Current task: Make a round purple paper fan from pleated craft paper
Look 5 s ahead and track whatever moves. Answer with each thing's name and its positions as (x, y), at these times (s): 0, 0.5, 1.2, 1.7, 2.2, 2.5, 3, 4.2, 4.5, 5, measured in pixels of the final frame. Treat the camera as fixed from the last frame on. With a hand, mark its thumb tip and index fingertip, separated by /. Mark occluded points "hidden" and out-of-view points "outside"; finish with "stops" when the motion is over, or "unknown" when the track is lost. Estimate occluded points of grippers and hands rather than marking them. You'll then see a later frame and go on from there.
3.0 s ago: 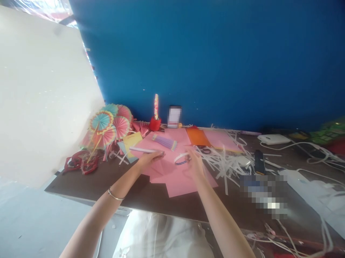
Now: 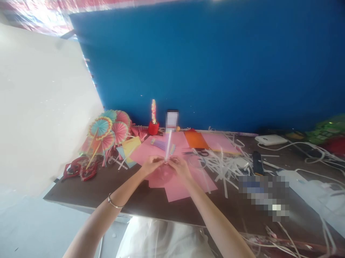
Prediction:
purple pleated paper with striped ends: (169, 145) (166, 145) (166, 145) (172, 144) (172, 145) (172, 145) (159, 145) (157, 146) stops
right hand: (168, 160)/(170, 159) (168, 161)/(166, 160) (169, 161)/(165, 162) (168, 162)/(164, 162) (168, 163)/(164, 163) (169, 163)/(165, 164) (168, 163)/(164, 165) (168, 162)/(164, 162) stops

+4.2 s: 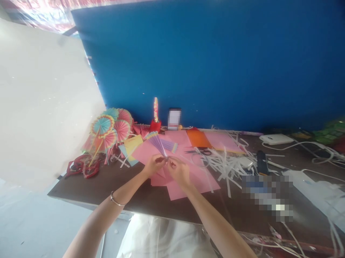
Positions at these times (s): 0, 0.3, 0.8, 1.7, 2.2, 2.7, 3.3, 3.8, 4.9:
purple pleated paper with striped ends: (159, 145) (160, 146) (159, 146) (161, 146) (171, 159) (170, 162) (171, 164) (171, 164) (151, 155)
left hand: (167, 160)/(167, 162) (167, 160)/(167, 162) (166, 158)/(165, 162) (165, 161)/(166, 164) (162, 169)/(161, 171) (157, 169)/(161, 174) (158, 171)/(160, 174) (162, 160)/(167, 173) (152, 147)/(153, 149)
right hand: (170, 161)/(167, 161) (171, 160)/(167, 160) (170, 161)/(166, 160) (172, 159)/(169, 160) (193, 152)/(191, 151) unknown

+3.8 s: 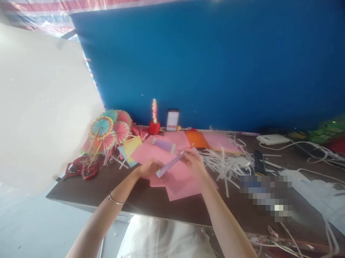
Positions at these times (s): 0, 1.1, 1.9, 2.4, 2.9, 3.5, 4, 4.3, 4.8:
purple pleated paper with striped ends: (170, 165) (150, 156) (152, 157) (156, 169) (152, 161) (143, 152) (145, 152) (149, 154) (159, 170)
purple pleated paper with striped ends: (164, 145) hidden (157, 154) (165, 168) (166, 179) (195, 182) (188, 182) (184, 182) (169, 178)
left hand: (161, 161)/(166, 174) (151, 148)/(152, 150) (156, 149)/(159, 151) (163, 159)/(167, 164) (156, 150)/(158, 153) (144, 143)/(146, 144) (143, 144)/(143, 141) (150, 145)/(153, 146) (166, 156)/(168, 164)

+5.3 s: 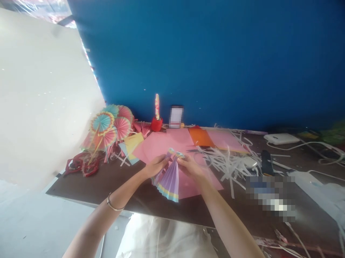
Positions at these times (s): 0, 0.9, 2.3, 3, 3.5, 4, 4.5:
purple pleated paper with striped ends: (162, 169) (162, 171) (162, 168) (165, 163) (162, 163) (159, 160) (156, 149)
purple pleated paper with striped ends: (171, 178) (169, 177) (169, 170) (171, 167) (173, 166) (177, 165) (184, 161)
left hand: (171, 157)/(171, 163) (170, 156)/(174, 164) (167, 154)/(170, 161) (166, 154)/(167, 160) (168, 157)/(171, 157) (165, 156)/(162, 159) (158, 150)/(159, 151)
right hand: (176, 159)/(173, 157) (174, 159)/(174, 159) (172, 155)/(171, 157) (169, 157)/(168, 153) (170, 156)/(169, 152) (174, 155)/(173, 153) (176, 153)/(178, 149)

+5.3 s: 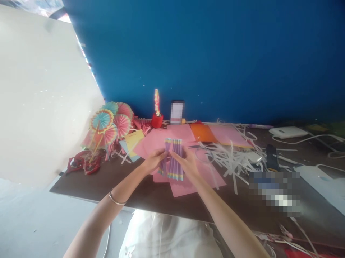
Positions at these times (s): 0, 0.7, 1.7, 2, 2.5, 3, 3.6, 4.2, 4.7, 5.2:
purple pleated paper with striped ends: (164, 157) (165, 158) (166, 159) (166, 159) (166, 159) (166, 159) (170, 150) (171, 148) (173, 150) (173, 150)
left hand: (169, 151)/(174, 151) (169, 152)/(174, 151) (170, 154)/(174, 152) (170, 154)/(174, 152) (171, 155)/(175, 151) (170, 154)/(173, 149) (167, 150)/(167, 142) (167, 152)/(167, 142) (169, 157)/(170, 146) (168, 156)/(171, 147)
right hand: (172, 150)/(173, 147) (171, 151)/(172, 147) (172, 151)/(171, 148) (171, 151)/(171, 148) (171, 151)/(170, 149) (172, 150)/(170, 147) (174, 151)/(173, 142) (175, 155)/(171, 154) (174, 157)/(170, 159) (174, 158)/(168, 160)

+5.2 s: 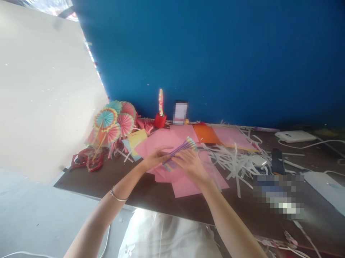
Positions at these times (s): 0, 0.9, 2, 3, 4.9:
purple pleated paper with striped ends: (181, 156) (176, 165) (178, 165) (179, 164) (174, 161)
left hand: (171, 156)/(174, 147) (171, 160)/(174, 145) (171, 150)/(172, 149) (168, 149)/(171, 148) unknown
right hand: (176, 159)/(171, 160) (177, 156)/(175, 158) (172, 159)/(171, 161) (171, 159)/(169, 161) (180, 155)/(179, 152)

